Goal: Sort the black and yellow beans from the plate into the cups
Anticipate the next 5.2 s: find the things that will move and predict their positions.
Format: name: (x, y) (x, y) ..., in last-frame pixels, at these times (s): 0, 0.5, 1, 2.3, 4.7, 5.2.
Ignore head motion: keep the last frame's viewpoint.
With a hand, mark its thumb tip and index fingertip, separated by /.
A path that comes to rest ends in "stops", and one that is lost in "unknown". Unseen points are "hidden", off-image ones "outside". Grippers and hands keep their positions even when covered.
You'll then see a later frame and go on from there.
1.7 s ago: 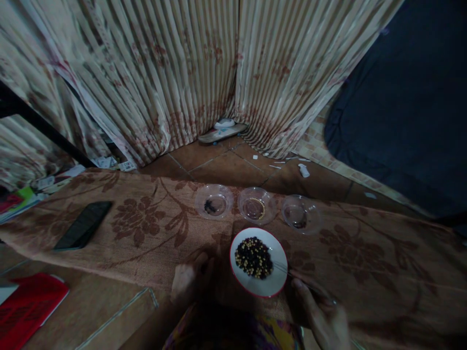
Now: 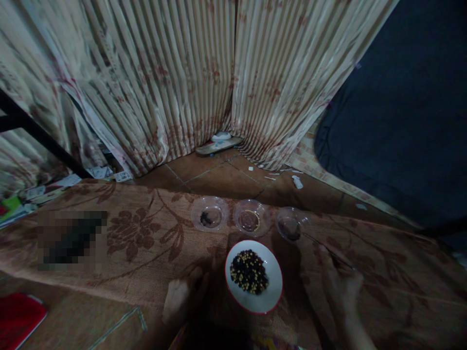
pair of metal chopsticks: (326, 249) (302, 286) (292, 296) (328, 274) (307, 261) (307, 261)
clear plastic cup with reddish beans: (293, 226) (293, 226) (293, 226) (293, 226) (292, 228) (294, 235)
left hand: (205, 273)/(201, 284) (206, 272)/(202, 283) (206, 273)/(202, 284) (205, 236)/(208, 247) (211, 232)/(212, 244) (211, 233)/(211, 245)
right hand: (321, 247)/(319, 245) (299, 288)/(296, 282) (289, 296)/(284, 289) (317, 268)/(317, 274) (290, 240)/(285, 243) (301, 257)/(296, 257)

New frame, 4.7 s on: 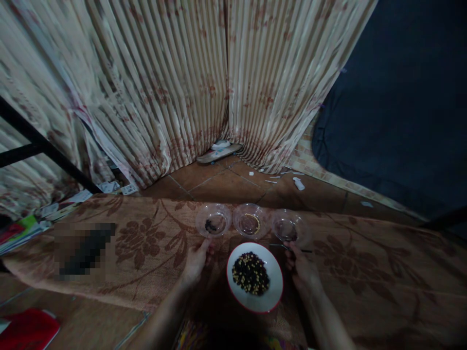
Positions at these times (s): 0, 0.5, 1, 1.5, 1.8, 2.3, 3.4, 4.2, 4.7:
pair of metal chopsticks: (292, 249) (292, 249) (292, 249) (315, 273) (300, 284) (274, 287) (266, 277) stops
left hand: (212, 236)/(214, 248) (212, 238)/(213, 250) (213, 238)/(214, 251) (214, 241)/(214, 252) (214, 266)/(213, 268) (216, 271)/(218, 274) stops
right hand: (288, 241)/(285, 244) (300, 258)/(297, 258) (289, 245)/(286, 247) (325, 267)/(319, 268) (305, 290)/(303, 281) (288, 297)/(283, 289) (281, 287)/(277, 282) stops

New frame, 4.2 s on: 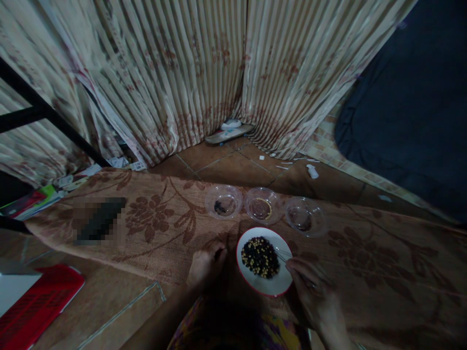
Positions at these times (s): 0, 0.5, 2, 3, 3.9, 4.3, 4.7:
pair of metal chopsticks: (296, 269) (297, 272) (371, 245) (314, 281) (305, 275) (305, 275) (312, 272)
right hand: (291, 271)/(286, 268) (292, 272)/(288, 269) (341, 239)/(339, 238) (303, 279)/(300, 278) (299, 275)/(294, 271) (299, 275)/(294, 272) (304, 273)/(302, 272)

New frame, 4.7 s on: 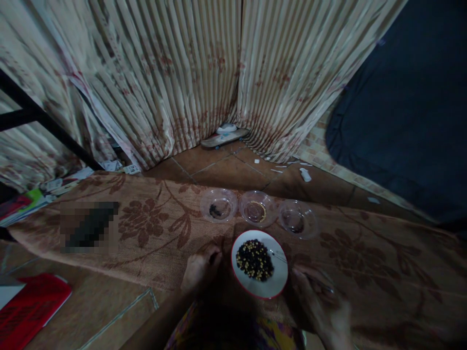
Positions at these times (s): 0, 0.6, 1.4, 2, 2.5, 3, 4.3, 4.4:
pair of metal chopsticks: (301, 271) (333, 247) (296, 272) stops
right hand: (297, 274)/(295, 273) (324, 245)/(324, 245) (291, 272)/(287, 271) (292, 275)/(288, 273) (292, 273)/(288, 271) stops

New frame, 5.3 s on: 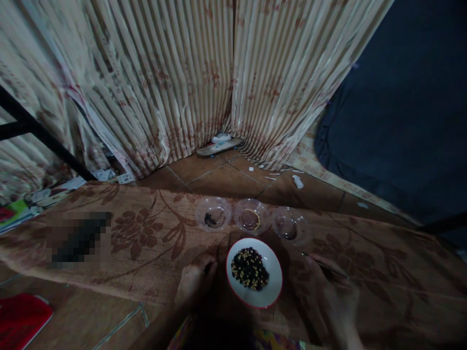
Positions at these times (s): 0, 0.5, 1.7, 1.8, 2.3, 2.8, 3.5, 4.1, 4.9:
pair of metal chopsticks: (318, 262) (290, 280) (289, 281) (289, 282) (292, 280) (325, 249) (293, 280) stops
right hand: (307, 260)/(309, 260) (285, 280)/(283, 278) (284, 282)/(280, 280) (284, 282)/(281, 280) (287, 283)/(285, 280) (317, 249)/(317, 247) (286, 279)/(285, 278) (282, 278)/(281, 278) (283, 278)/(281, 278)

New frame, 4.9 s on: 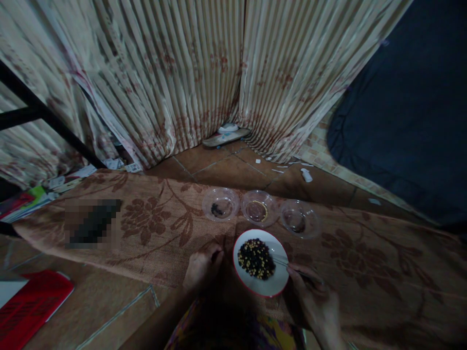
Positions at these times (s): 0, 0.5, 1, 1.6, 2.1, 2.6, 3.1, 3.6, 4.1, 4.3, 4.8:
pair of metal chopsticks: (297, 271) (294, 252) (246, 212) (272, 242) (295, 268) (293, 268) (294, 269) (294, 270) (316, 267) (342, 249) (330, 255)
right hand: (291, 269)/(289, 269) (284, 252)/(285, 250) (242, 212)/(240, 210) unknown

